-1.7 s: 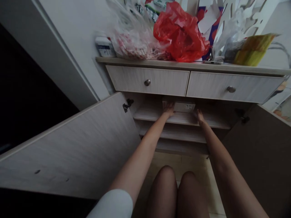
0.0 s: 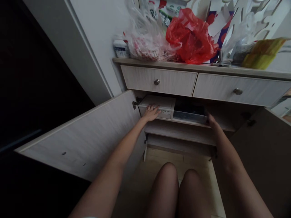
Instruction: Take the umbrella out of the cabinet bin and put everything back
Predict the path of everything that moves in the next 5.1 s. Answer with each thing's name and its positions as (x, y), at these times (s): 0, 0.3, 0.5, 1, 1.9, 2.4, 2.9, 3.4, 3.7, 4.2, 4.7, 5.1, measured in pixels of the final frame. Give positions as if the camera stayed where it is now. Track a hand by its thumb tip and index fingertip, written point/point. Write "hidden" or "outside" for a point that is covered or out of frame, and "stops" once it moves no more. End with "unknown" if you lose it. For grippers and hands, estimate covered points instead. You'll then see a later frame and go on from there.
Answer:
black folded umbrella: (191, 109) (191, 109) (191, 109) (188, 108) (190, 107) (225, 114) (222, 119) stops
light wood cabinet door: (91, 144) (91, 144) (91, 144) (91, 144) (91, 144) (91, 144) (91, 144) (91, 144) (91, 144) (91, 144) (117, 150) (148, 140)
light wood cabinet door: (263, 167) (263, 167) (263, 167) (263, 167) (263, 167) (263, 167) (263, 167) (263, 167) (263, 167) (263, 167) (266, 178) (235, 152)
right hand: (206, 112)/(203, 114) (206, 110)/(207, 112) (199, 109)/(199, 105) (190, 113)/(190, 109) (196, 112)/(192, 102) (215, 110)/(228, 105) (212, 115)/(220, 112) (199, 116)/(196, 115) (199, 116)/(196, 113) unknown

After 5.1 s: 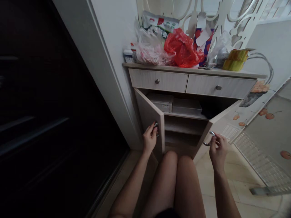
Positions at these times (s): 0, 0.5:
light wood cabinet door: (151, 124) (159, 117)
light wood cabinet door: (215, 130) (207, 122)
left hand: (156, 128)/(156, 122) (178, 113)/(176, 106)
right hand: (213, 137)/(212, 134) (190, 112)/(189, 112)

